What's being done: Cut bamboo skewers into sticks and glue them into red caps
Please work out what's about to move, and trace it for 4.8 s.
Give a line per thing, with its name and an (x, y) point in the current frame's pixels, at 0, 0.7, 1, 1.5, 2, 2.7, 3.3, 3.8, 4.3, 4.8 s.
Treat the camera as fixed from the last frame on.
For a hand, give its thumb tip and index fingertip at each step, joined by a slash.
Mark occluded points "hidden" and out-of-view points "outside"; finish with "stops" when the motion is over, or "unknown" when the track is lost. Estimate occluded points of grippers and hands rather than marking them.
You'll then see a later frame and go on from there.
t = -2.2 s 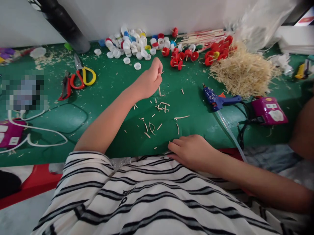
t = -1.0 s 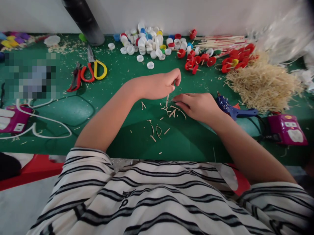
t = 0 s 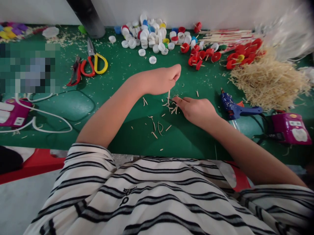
small dark craft knife: (175, 102) (175, 106) (175, 105) (175, 95) (175, 97) (174, 99) (174, 100) (175, 105) (173, 106) (176, 102)
right hand: (182, 106)/(173, 98) (184, 109)/(175, 101) (184, 108)/(176, 102) (181, 99)/(176, 91) (182, 102)/(176, 93) (182, 104)/(176, 94) (183, 106)/(174, 97) (184, 109)/(175, 100) (183, 110)/(173, 101) (180, 100)/(176, 93)

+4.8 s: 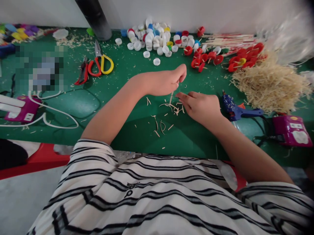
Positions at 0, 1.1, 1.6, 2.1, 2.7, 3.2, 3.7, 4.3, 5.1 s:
short bamboo stick: (172, 96) (173, 95) (177, 100) (173, 81) (173, 96) (173, 97) (173, 95) (173, 93) (173, 92)
small dark craft knife: (179, 102) (178, 104) (182, 106) (182, 106) (180, 96) (178, 98) (180, 101) (177, 98) (177, 98)
left hand: (175, 88)/(180, 84) (173, 91)/(177, 89) (177, 93)/(183, 92) (173, 71)/(176, 70) (175, 85)/(181, 82) (175, 87)/(180, 84) (175, 87)/(179, 83) stops
right hand: (183, 100)/(178, 94) (186, 107)/(178, 100) (187, 107)/(182, 105) (187, 107)/(181, 103) (183, 97)/(181, 94) (181, 101)/(180, 98) (187, 106)/(182, 99) (185, 102)/(177, 95) (185, 102)/(178, 95)

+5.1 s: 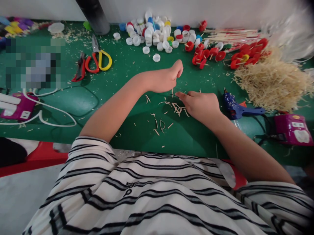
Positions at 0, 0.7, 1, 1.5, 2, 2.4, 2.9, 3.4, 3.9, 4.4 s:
left hand: (173, 86)/(178, 80) (173, 88)/(177, 81) (174, 89)/(178, 83) (170, 90)/(175, 87) (171, 91)/(176, 90) stops

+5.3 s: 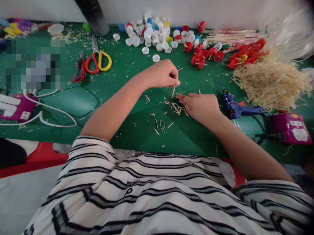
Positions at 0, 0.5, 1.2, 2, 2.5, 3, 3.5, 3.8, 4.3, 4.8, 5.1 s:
small dark craft knife: (177, 99) (179, 95) (179, 95) (181, 89) (181, 94) (181, 95) (182, 99) (182, 92) (181, 90) (182, 95) (181, 95)
left hand: (178, 85)/(175, 88) (178, 85)/(174, 88) (180, 80)/(170, 86) (181, 80)/(179, 85) (182, 80)/(178, 86) (179, 79)/(177, 84) stops
right hand: (182, 100)/(178, 96) (185, 97)/(180, 93) (183, 97)/(179, 93) (186, 92)/(184, 88) (186, 97)/(183, 93) (185, 99)/(183, 94) (186, 102)/(182, 95) (186, 95)/(183, 89) (186, 95)/(183, 89) (185, 98)/(182, 93) (185, 99)/(182, 94)

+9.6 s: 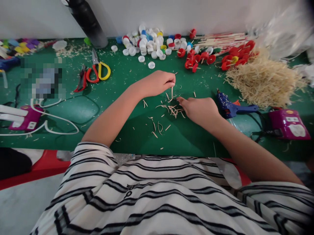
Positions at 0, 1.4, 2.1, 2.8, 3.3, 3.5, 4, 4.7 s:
small dark craft knife: (178, 101) (177, 93) (176, 99) (177, 93) (177, 94) (177, 96) (178, 101) (177, 95)
right hand: (184, 104)/(178, 98) (180, 96)/(177, 91) (180, 102)/(176, 98) (181, 96)/(178, 90) (181, 98)/(178, 93) (181, 100)/(178, 96) (182, 102)/(178, 98) (181, 99)/(178, 93)

